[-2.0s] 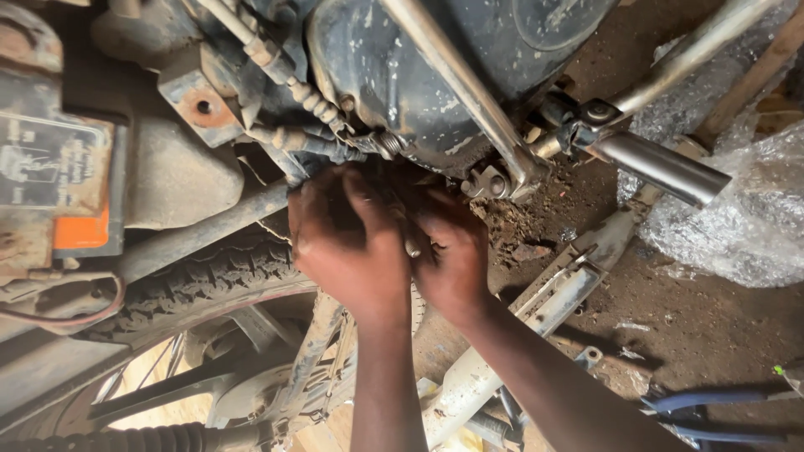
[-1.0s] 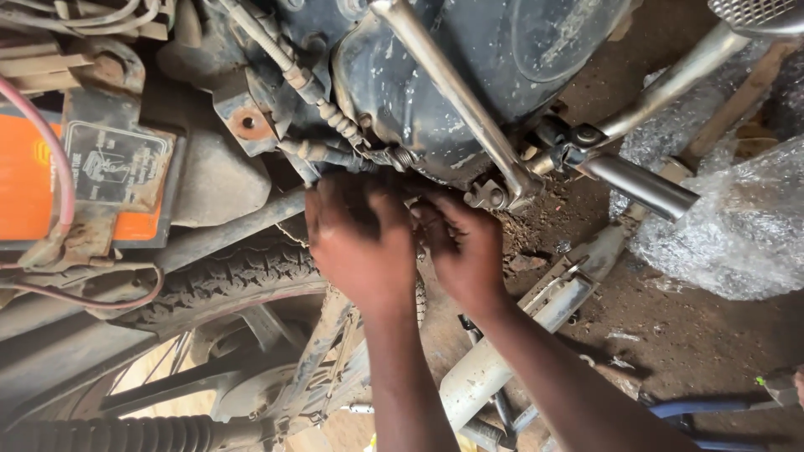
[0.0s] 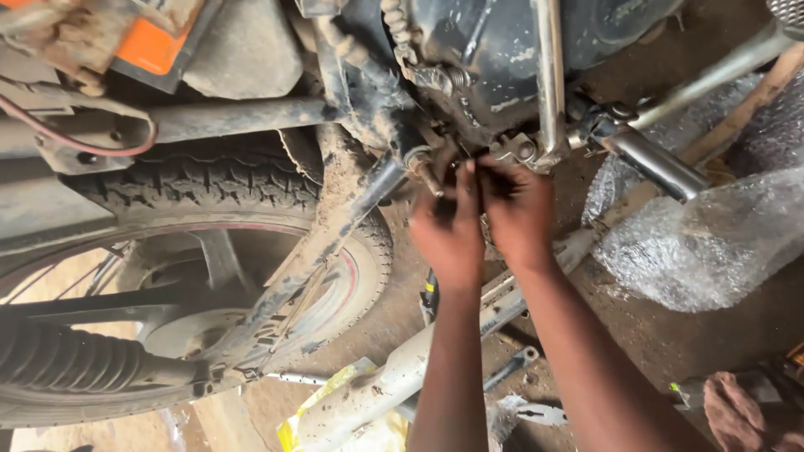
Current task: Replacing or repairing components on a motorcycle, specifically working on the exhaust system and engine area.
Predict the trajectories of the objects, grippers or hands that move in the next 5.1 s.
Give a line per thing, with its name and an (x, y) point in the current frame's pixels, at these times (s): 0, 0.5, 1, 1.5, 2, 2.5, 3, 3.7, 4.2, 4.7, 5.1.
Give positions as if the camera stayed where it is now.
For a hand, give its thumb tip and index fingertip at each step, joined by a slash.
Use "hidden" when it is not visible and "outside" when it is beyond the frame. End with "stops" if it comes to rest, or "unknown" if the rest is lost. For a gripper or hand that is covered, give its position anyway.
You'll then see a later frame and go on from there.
chrome brake pedal lever: (697, 85) (697, 85) (697, 85) (697, 85) (697, 85) (697, 85) (697, 85) (731, 58) (723, 66) (752, 53) (770, 45)
left hand: (466, 172)/(449, 152) (454, 164)/(447, 151) (455, 168)/(456, 167) (441, 188)/(433, 177) (456, 168)/(447, 172) (460, 161)/(451, 156) (452, 166)/(448, 184) (443, 177)/(437, 175) (446, 184)/(433, 174) (446, 184)/(438, 174) (441, 180)/(430, 177)
right hand: (477, 173)/(479, 163) (477, 171)/(471, 153) (474, 162)/(464, 150) (472, 151)/(478, 141) (489, 145)/(489, 141) (480, 169)/(475, 149) (628, 136)/(666, 115) (682, 76)/(707, 44) (789, 38)/(750, 19) unknown

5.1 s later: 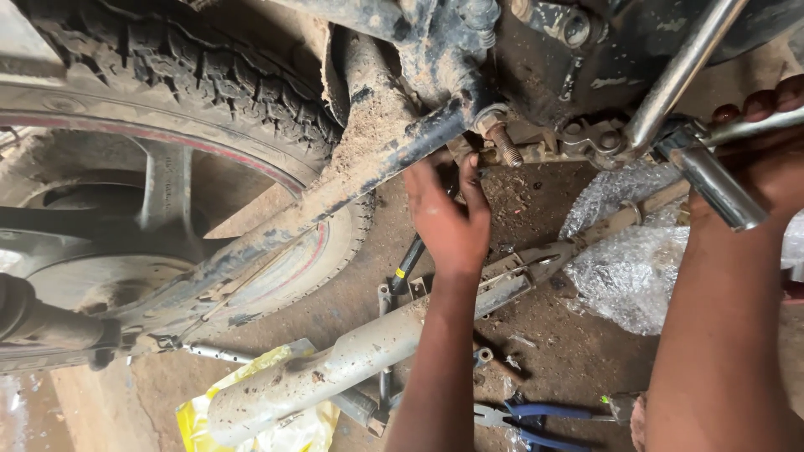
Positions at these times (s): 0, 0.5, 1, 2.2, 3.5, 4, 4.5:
chrome brake pedal lever: (760, 127) (768, 124) (760, 124) (731, 135) stops
left hand: (461, 165)/(449, 158) (568, 63)/(557, 74) (489, 108)/(487, 93) (505, 130)/(492, 106) (511, 96)/(515, 96) (528, 85)/(525, 93) (541, 91)/(539, 96)
right hand: outside outside/(803, 94) outside/(789, 93) (700, 128)/(685, 119) (480, 181)/(505, 141) (487, 172)/(510, 135) (538, 160)/(535, 140)

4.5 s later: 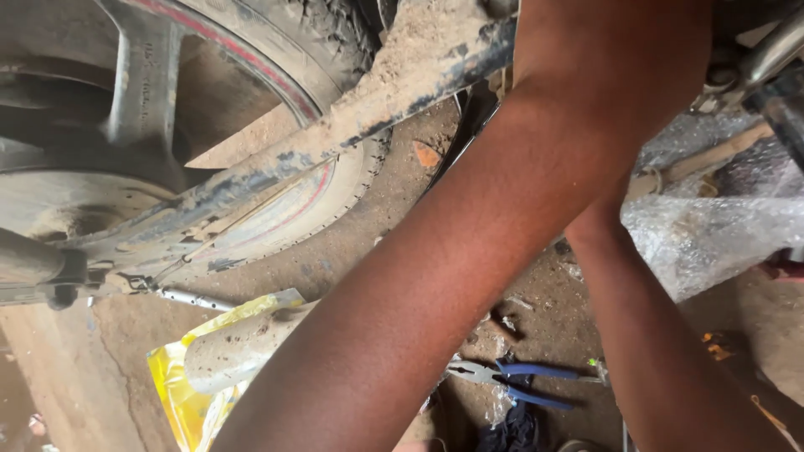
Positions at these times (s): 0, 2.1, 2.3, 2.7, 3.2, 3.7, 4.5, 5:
blue-handled pliers: (506, 379) (506, 385) (538, 361) (677, 193) (619, 224) stops
right hand: (596, 118)/(590, 96) (541, 388)/(531, 368) (578, 372)/(585, 368) (703, 242)/(714, 179) (617, 252)/(623, 235) (613, 238)/(592, 236) (621, 237)/(586, 238) (640, 222)/(574, 237)

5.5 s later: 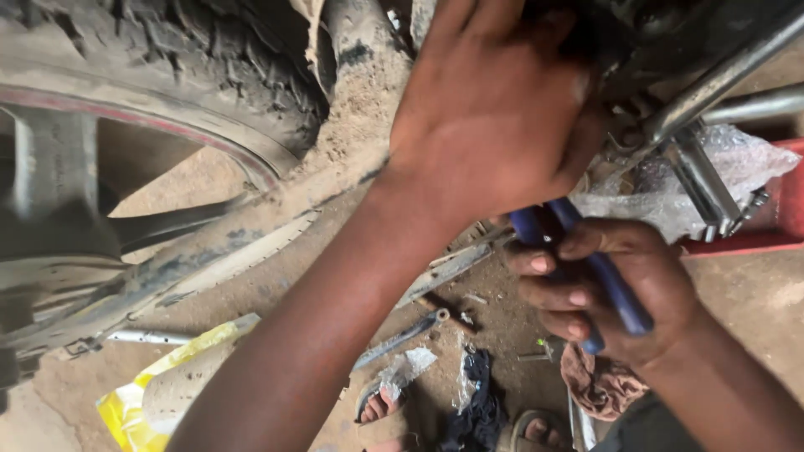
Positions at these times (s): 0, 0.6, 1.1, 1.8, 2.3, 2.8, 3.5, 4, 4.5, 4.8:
blue-handled pliers: (548, 223) (557, 230) (554, 239) (601, 223) (592, 209) (598, 208) (613, 215) (602, 211) stops
left hand: (597, 122)/(556, 88) (564, 110)/(575, 78) (616, 57)/(604, 46) (468, 197)/(491, 162) (482, 103)/(509, 66) (468, 125)/(483, 71) (499, 121)/(531, 53) (507, 120)/(529, 49) (506, 120)/(527, 54) (489, 115)/(516, 40)
right hand: (566, 242)/(512, 235) (587, 251)/(526, 229) (552, 279)/(537, 261) (605, 283)/(545, 213) (592, 262)/(539, 199) (594, 256)/(541, 203) (598, 249)/(583, 229) (570, 267)/(573, 236) (562, 262)/(569, 234) (585, 256)/(534, 190)

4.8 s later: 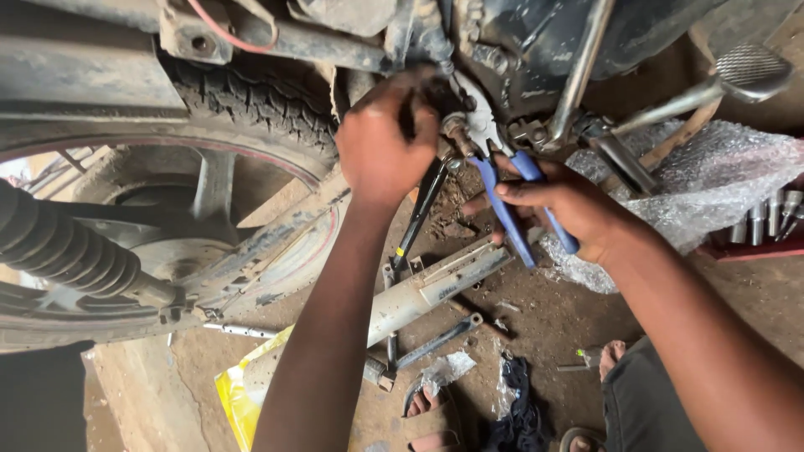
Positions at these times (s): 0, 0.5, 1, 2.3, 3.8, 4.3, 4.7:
blue-handled pliers: (501, 166) (503, 177) (538, 172) (512, 375) stops
left hand: (420, 113)/(430, 74) (423, 114)/(426, 75) (411, 122)/(406, 71) (309, 301)/(356, 277) (329, 342)/(329, 336) (409, 299)/(412, 293) (394, 341)/(395, 323)
right hand: (494, 196)/(476, 167) (507, 209)/(489, 185) (526, 222)/(532, 201) (390, 372)/(342, 332) (512, 349)/(495, 348) outside/(556, 451) outside

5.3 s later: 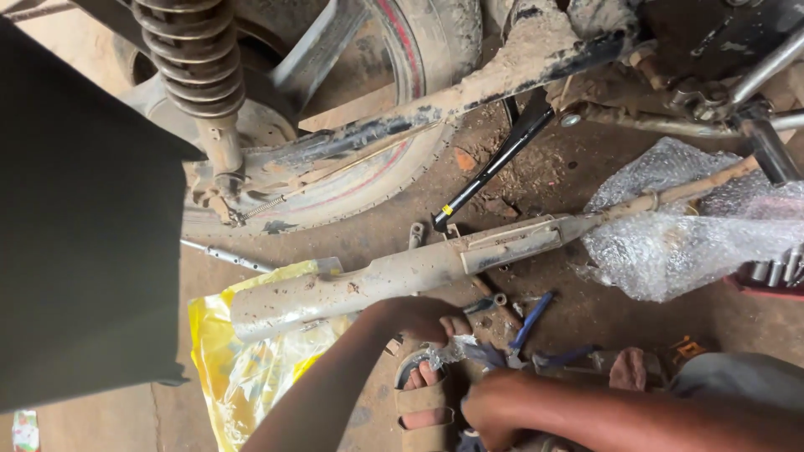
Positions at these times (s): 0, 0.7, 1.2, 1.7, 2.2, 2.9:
dark navy rag: (492, 364) (540, 401) (536, 389) stops
left hand: (443, 344)/(467, 326) (509, 403)/(506, 392) (418, 254)/(413, 235) (558, 222)/(554, 215) (557, 225)/(551, 224) (544, 255)/(537, 248)
right hand: (497, 447)/(503, 428) (572, 243)/(575, 241) (640, 195)/(637, 188) (647, 202)/(655, 195) (646, 215)/(651, 192) (785, 220)/(778, 190)

